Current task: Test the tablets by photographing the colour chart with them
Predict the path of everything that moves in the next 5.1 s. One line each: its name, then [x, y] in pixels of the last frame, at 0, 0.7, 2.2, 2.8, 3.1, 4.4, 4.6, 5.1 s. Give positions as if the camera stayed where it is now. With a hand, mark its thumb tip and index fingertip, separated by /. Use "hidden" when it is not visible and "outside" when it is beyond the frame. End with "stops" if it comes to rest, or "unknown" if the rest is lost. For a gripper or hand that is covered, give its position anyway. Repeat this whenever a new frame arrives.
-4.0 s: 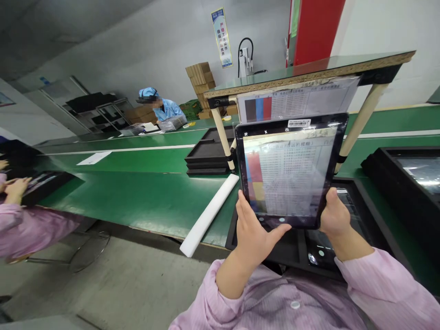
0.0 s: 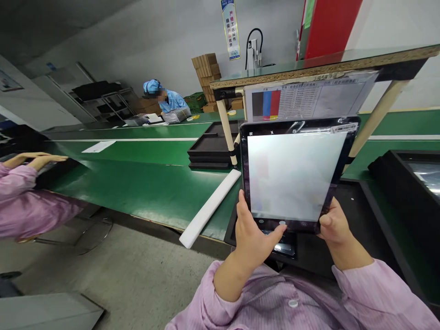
black tablet: [294, 176] [293, 177] [302, 184] [298, 185] [301, 214] [339, 228] stops
left hand: [262, 224]/[222, 193] [261, 226]/[254, 200] [273, 242]/[216, 219] [255, 240]/[208, 203] [223, 212]/[227, 197] [243, 217]/[248, 210] [241, 216]/[244, 208] [247, 223]/[252, 215]
right hand: [303, 221]/[287, 195] [301, 222]/[288, 197] [309, 248]/[291, 209] [310, 251]/[293, 213] [333, 238]/[339, 182] [330, 228]/[311, 219] [348, 233]/[328, 224] [356, 239]/[333, 233]

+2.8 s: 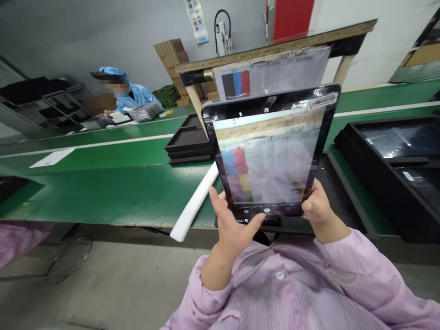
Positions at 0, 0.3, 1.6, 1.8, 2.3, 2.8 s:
black tablet: [268, 156] [271, 181] [308, 192] stops
left hand: [238, 214]/[190, 189] [207, 196]/[209, 182] [229, 200]/[233, 193] [227, 199]/[230, 192] [233, 204]/[238, 197] [240, 204]/[245, 197]
right hand: [282, 210]/[268, 184] [297, 193]/[299, 148] [302, 194]/[287, 191] [315, 195]/[301, 191] [321, 199]/[305, 198] [327, 194]/[313, 193]

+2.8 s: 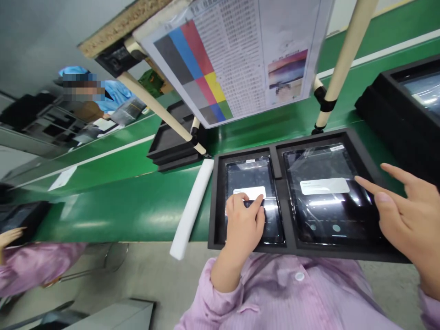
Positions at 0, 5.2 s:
white foam strip: [192, 208] [228, 195]
left hand: [239, 210]/[246, 198] [156, 209]/[149, 208]
right hand: [360, 194]/[335, 186] [215, 209]/[225, 196]

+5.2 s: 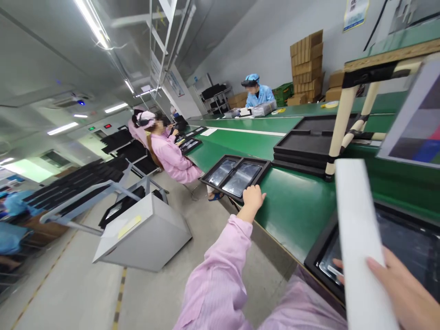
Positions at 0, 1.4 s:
black tablet: [222, 171] [240, 192]
black tablet: [243, 178] [274, 192]
black foam tray: [234, 176] [261, 202]
white foam strip: [361, 252] [291, 242]
left hand: [247, 196]/[242, 191] [258, 220]/[246, 223]
right hand: [339, 253]/[335, 245] [264, 213]/[268, 205]

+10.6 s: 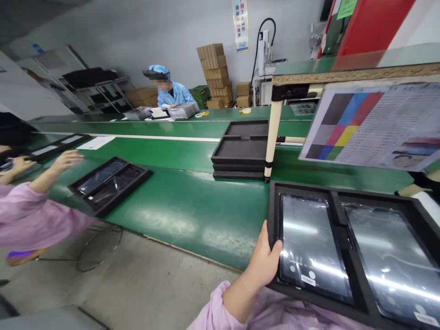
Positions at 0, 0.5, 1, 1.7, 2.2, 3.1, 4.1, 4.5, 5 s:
black tablet: [311, 246] [303, 241] [320, 245] [383, 210] [377, 209] [347, 225] [328, 220] [377, 217] [369, 208]
black tablet: [395, 261] [385, 297] stops
black foam tray: [349, 252] [337, 253] [350, 286] stops
left hand: [261, 245]/[248, 222] [262, 234]/[260, 228] [288, 232]/[276, 223] [311, 240]/[288, 207] [319, 261]/[288, 209] [289, 228]/[278, 206] [269, 226]/[261, 206] [286, 228]/[279, 210] [315, 255]/[291, 215]

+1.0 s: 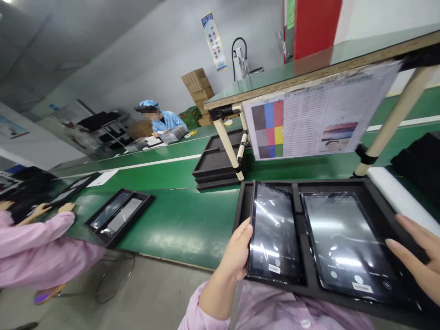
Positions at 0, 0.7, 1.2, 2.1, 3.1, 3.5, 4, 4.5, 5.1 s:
black tablet: [274, 232] [306, 191] [309, 190] [283, 210] [262, 208] [305, 198] [303, 191] [297, 187] [311, 189]
left hand: [241, 225]/[243, 219] [242, 227]/[236, 202] [273, 247]/[236, 204] [233, 221]/[231, 203] [217, 222]/[216, 206] [230, 222]/[230, 207] [273, 242]/[229, 210] [279, 243]/[228, 208] [288, 256]/[229, 216]
right hand: [365, 235]/[368, 219] [337, 209]/[305, 200] [335, 210]/[309, 204] [304, 264]/[288, 204] [346, 258]/[339, 216] [333, 215]/[298, 197] [323, 205]/[294, 196] [327, 204]/[295, 199] [364, 227]/[318, 215]

